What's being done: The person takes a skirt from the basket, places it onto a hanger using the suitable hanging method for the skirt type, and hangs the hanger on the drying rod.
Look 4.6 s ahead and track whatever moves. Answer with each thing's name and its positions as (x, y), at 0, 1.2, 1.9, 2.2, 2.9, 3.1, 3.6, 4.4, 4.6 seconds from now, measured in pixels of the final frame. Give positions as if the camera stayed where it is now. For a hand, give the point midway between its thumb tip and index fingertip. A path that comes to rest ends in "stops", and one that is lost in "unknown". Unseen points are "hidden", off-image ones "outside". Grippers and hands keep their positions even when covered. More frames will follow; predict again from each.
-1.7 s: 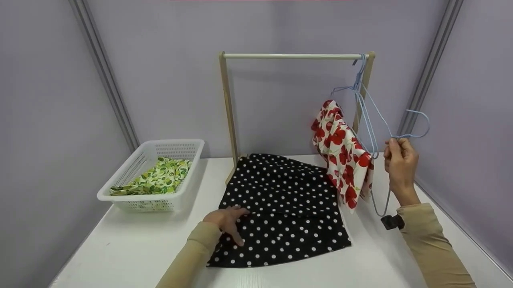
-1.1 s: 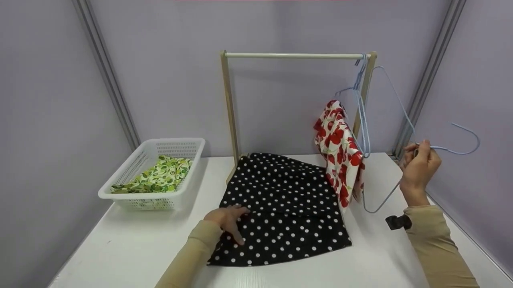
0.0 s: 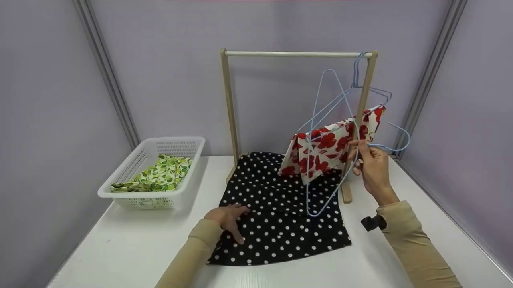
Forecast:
light blue wire hanger: (335, 142) (309, 153) (315, 166) (323, 171) (335, 169) (338, 170) (343, 171) stops
left hand: (245, 227) (245, 227) (245, 227) (245, 227) (245, 227) (245, 227) (246, 226) (247, 224) (255, 227)
right hand: (354, 143) (316, 155) (325, 163) (334, 165) (344, 159) (345, 159) (347, 158) (343, 159) (342, 159)

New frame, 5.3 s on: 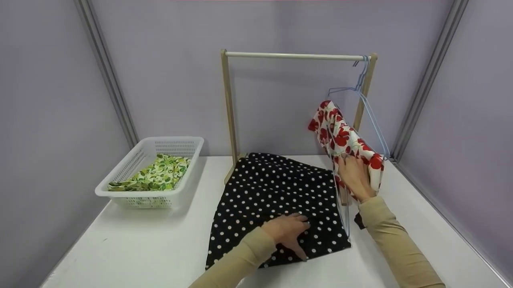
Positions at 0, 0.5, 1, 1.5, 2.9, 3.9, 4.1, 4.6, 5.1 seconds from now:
light blue wire hanger: (341, 178) (340, 178) (340, 177) (342, 177) (315, 185) (305, 188) (307, 187) (305, 186) (297, 191)
black polka dot skirt: (279, 209) (277, 206) (268, 199) (259, 190) (268, 200) stops
left hand: (307, 244) (315, 233) (302, 204) (272, 169) (312, 218) (302, 180) (303, 177) (303, 175) (301, 170)
right hand: (341, 163) (339, 162) (341, 163) (343, 162) (313, 167) (310, 209) (310, 212) (308, 208) (313, 211)

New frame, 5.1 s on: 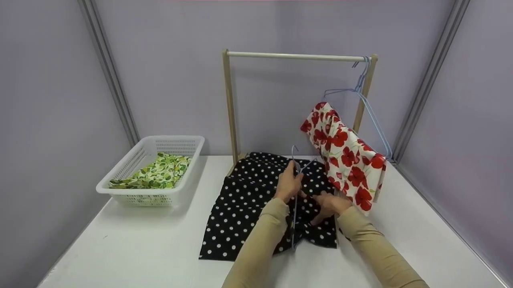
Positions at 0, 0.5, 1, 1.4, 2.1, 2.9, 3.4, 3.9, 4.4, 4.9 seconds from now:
light blue wire hanger: (296, 190) (283, 188) (273, 185) (273, 185) (272, 178) (271, 174) (271, 171) (274, 167) (285, 153) (284, 126)
black polka dot skirt: (265, 202) (271, 203) (272, 202) (273, 202) (273, 199) (273, 196) (273, 199) (277, 195) (277, 194) (280, 182)
left hand: (301, 170) (285, 170) (273, 167) (275, 164) (276, 156) (276, 154) (275, 152) (276, 146) (272, 154) (277, 161)
right hand: (312, 210) (312, 211) (313, 210) (313, 210) (296, 204) (292, 176) (279, 186) (266, 198) (279, 176) (286, 156)

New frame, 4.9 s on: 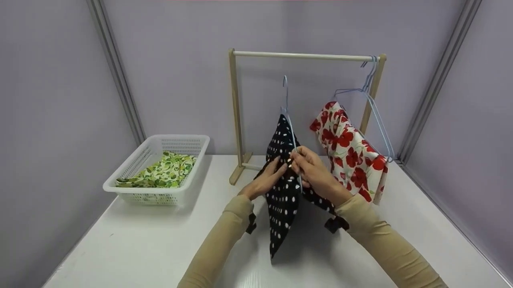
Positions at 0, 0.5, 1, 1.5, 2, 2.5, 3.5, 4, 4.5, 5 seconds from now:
light blue wire hanger: (289, 126) (301, 117) (307, 115) (309, 115) (308, 117) (311, 117) (317, 117) (323, 110) (334, 100) (345, 92)
black polka dot skirt: (285, 182) (287, 162) (294, 162) (292, 159) (298, 163) (294, 160) (300, 158) (302, 150) (310, 140) (318, 139)
left hand: (282, 161) (290, 172) (309, 182) (301, 183) (300, 174) (295, 174) (299, 187) (303, 188) (312, 180) (323, 176)
right hand: (291, 157) (299, 142) (300, 137) (302, 135) (300, 138) (302, 136) (310, 137) (317, 134) (326, 126) (338, 114)

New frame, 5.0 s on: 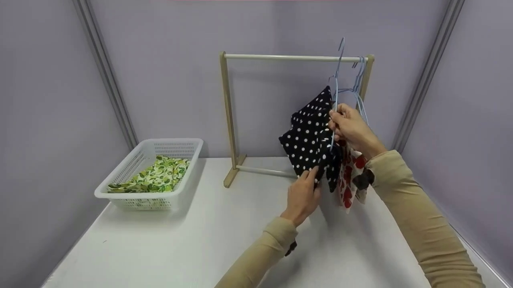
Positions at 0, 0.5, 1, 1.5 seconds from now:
light blue wire hanger: (336, 92) (340, 101) (346, 104) hidden
black polka dot skirt: (311, 139) (315, 148) (317, 150) hidden
right hand: (330, 114) (334, 120) (339, 117) unknown

